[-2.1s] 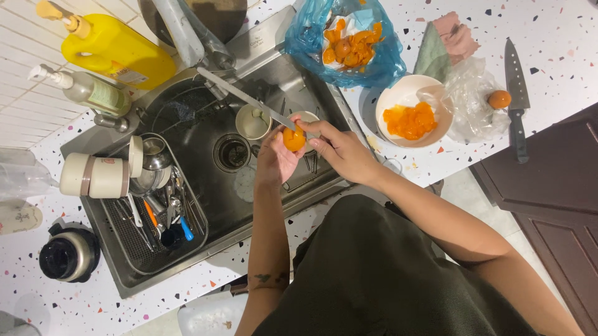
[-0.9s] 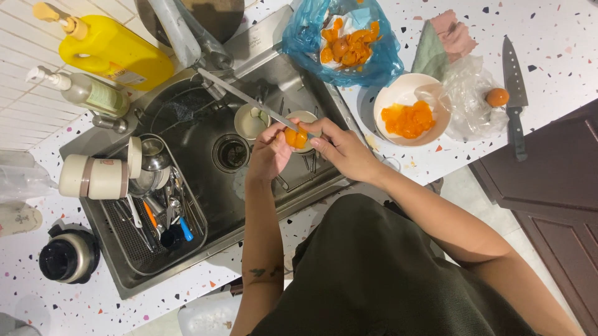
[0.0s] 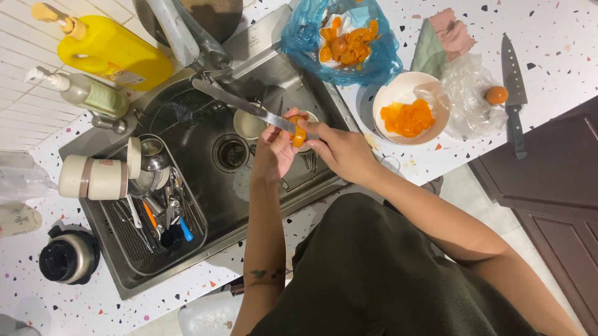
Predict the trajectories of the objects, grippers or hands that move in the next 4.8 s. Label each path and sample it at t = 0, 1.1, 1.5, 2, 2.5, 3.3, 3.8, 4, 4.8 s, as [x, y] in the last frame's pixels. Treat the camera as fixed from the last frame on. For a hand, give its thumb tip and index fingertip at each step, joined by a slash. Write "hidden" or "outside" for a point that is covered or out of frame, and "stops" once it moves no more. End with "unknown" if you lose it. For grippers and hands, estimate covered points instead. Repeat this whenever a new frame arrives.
long serrated knife: [265, 116] [268, 118] [269, 113] [271, 111] [273, 110] [358, 57] [355, 53] [355, 51] [351, 43]
left hand: [285, 129]/[293, 109] [282, 130]/[287, 111] [285, 137]/[290, 116] [283, 141]/[292, 124] [291, 134]/[292, 118] [285, 133]/[289, 115] [281, 131]/[282, 117] [286, 134]/[282, 111] [296, 132]/[296, 115]
right hand: [311, 142]/[304, 128] [313, 144]/[301, 123] [312, 142]/[301, 124] [312, 136]/[301, 125] [312, 140]/[305, 118] [353, 63]/[353, 45] [375, 28]/[365, 20] [371, 31]/[368, 21] [358, 60]/[364, 29]

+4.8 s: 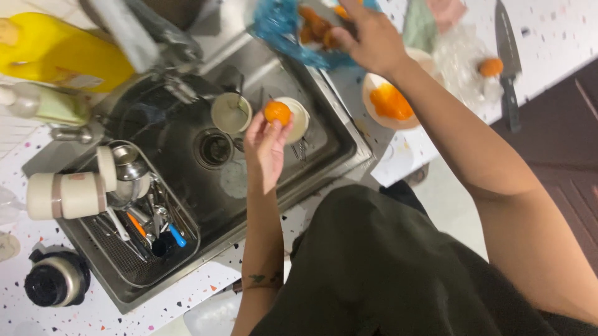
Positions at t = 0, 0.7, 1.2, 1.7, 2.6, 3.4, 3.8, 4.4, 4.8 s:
long serrated knife: [327, 14] [303, 95] [311, 93] [308, 96] [304, 115] [282, 125] [285, 116] [295, 111] [293, 106]
small orange fruit: [277, 113] [298, 112] [297, 118] [293, 124] [290, 139] [296, 132] [295, 133] [291, 129] [285, 132]
left hand: [280, 122]/[278, 104] [296, 120]/[290, 102] [294, 126]/[289, 109] [288, 132]/[284, 115] [283, 147]/[287, 128] [295, 144]/[284, 131] [293, 146]/[286, 126] [291, 144]/[284, 121] [285, 146]/[279, 125]
right hand: [337, 32]/outside [338, 141]/[330, 112] [342, 140]/[338, 111] [340, 141]/[333, 113] [335, 138]/[319, 127] [323, 146]/[307, 119] [321, 141]/[302, 119] [319, 130]/[304, 114] [312, 124]/[297, 109]

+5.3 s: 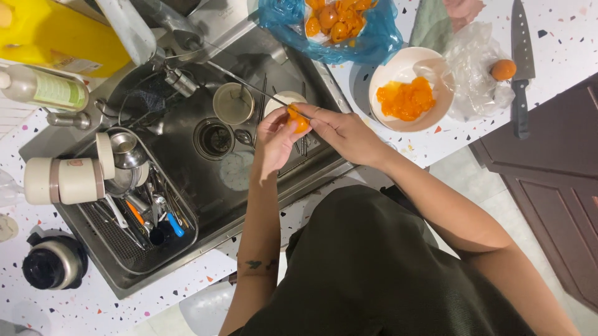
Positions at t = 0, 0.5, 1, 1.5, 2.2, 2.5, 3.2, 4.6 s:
long serrated knife: [276, 100] [273, 97] [271, 94] [268, 91] hidden hidden [280, 86] [369, 69]
small orange fruit: [297, 120] [292, 117] [287, 110] [285, 103] [281, 106] [282, 104] [291, 99] [292, 111]
left hand: [293, 124]/[294, 108] [283, 119]/[290, 102] [283, 119]/[277, 96] [281, 113]/[271, 94] [269, 116]/[274, 93] [270, 112]/[279, 91] [278, 108]/[282, 94] [274, 113]/[285, 97]
right hand: [320, 123]/[299, 108] [356, 20]/[351, 8] [329, 65]/[324, 43] [308, 121]/[297, 93] [342, 61]/[333, 45] [372, 14]/[378, 1] [316, 118]/[306, 89] [353, 35]/[355, 23]

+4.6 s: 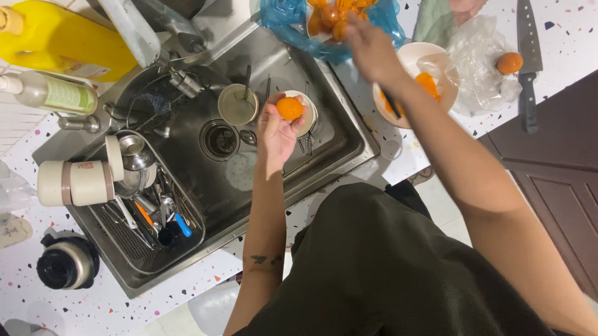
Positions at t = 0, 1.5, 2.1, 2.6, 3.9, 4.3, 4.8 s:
long serrated knife: [366, 63] [280, 93] [279, 80] [285, 76] [268, 92] [274, 78] [286, 85]
small orange fruit: [290, 108] [298, 107] [299, 103] [296, 103] [290, 94] [288, 101] [283, 108]
left hand: [272, 110]/[283, 94] [291, 112]/[291, 92] [285, 104]/[293, 88] [288, 104]/[287, 92] [277, 101]/[279, 89] [275, 99]/[277, 89] [270, 105]/[276, 92]
right hand: [349, 30]/[352, 18] [317, 116]/[304, 94] [319, 105]/[304, 92] [320, 99]/[304, 89] [311, 110]/[296, 82] [317, 103]/[301, 89] [318, 100]/[301, 92]

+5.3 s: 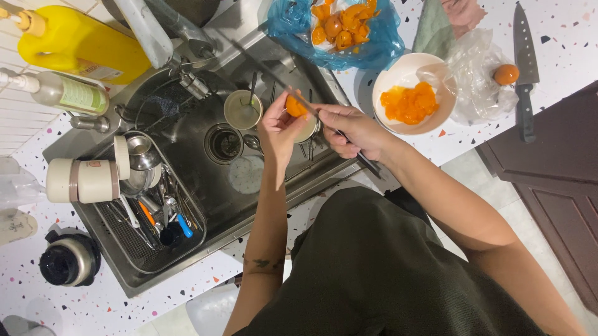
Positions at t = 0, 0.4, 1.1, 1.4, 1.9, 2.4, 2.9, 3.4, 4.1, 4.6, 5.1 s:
long serrated knife: [297, 97] [298, 100] [299, 102] [311, 89] [347, 17] [274, 108] [275, 109] [277, 105] [283, 110] [282, 95] [289, 99]
small orange fruit: [296, 105] [297, 112] [298, 115] [293, 117] [291, 109] [296, 105] [297, 107] [297, 110] stops
left hand: [309, 118]/[289, 89] [308, 123]/[294, 94] [304, 123]/[297, 98] [298, 126]/[295, 102] [293, 119]/[287, 94] [293, 114]/[292, 93] [291, 115]/[295, 96] [297, 119]/[296, 98] [302, 122]/[296, 96] [304, 123]/[299, 98] [296, 123]/[295, 94]
right hand: [325, 108]/[309, 103] [326, 110]/[309, 104] [329, 112]/[313, 106] [335, 100]/[319, 95] [357, 28]/[365, 5] [314, 121]/[297, 88] [316, 125]/[300, 95] [320, 124]/[302, 103] [321, 129]/[307, 102] [322, 121]/[310, 106] [329, 117]/[312, 107]

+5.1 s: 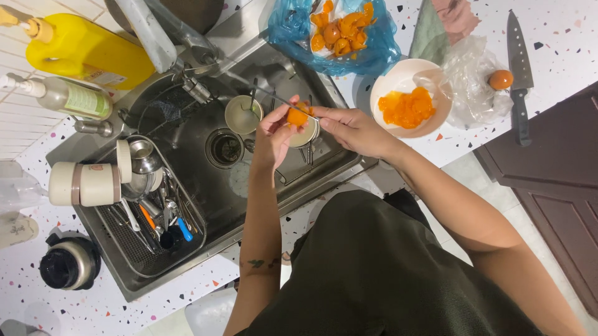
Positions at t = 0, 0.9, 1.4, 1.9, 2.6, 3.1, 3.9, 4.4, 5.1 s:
long serrated knife: [288, 103] [283, 82] [276, 94] [268, 106] [273, 101] [300, 66] [268, 98] [279, 73] [328, 76]
small orange fruit: [297, 116] [285, 113] [281, 114] [292, 102] [292, 116] [290, 118] [287, 116] [281, 113] [296, 105]
left hand: [295, 126]/[294, 98] [290, 119]/[284, 98] [269, 117]/[278, 98] [282, 108]/[284, 96] [285, 114]/[285, 104] [285, 122]/[286, 99] [284, 122]/[276, 92] [280, 118]/[268, 89] [304, 116]/[284, 92]
right hand: [327, 120]/[310, 110] [319, 96]/[303, 87] [342, 35]/[351, 5] [308, 121]/[294, 89] [309, 118]/[294, 98] [321, 81]/[311, 71] [304, 112]/[287, 102] [301, 90]/[292, 84] [320, 75]/[316, 91]

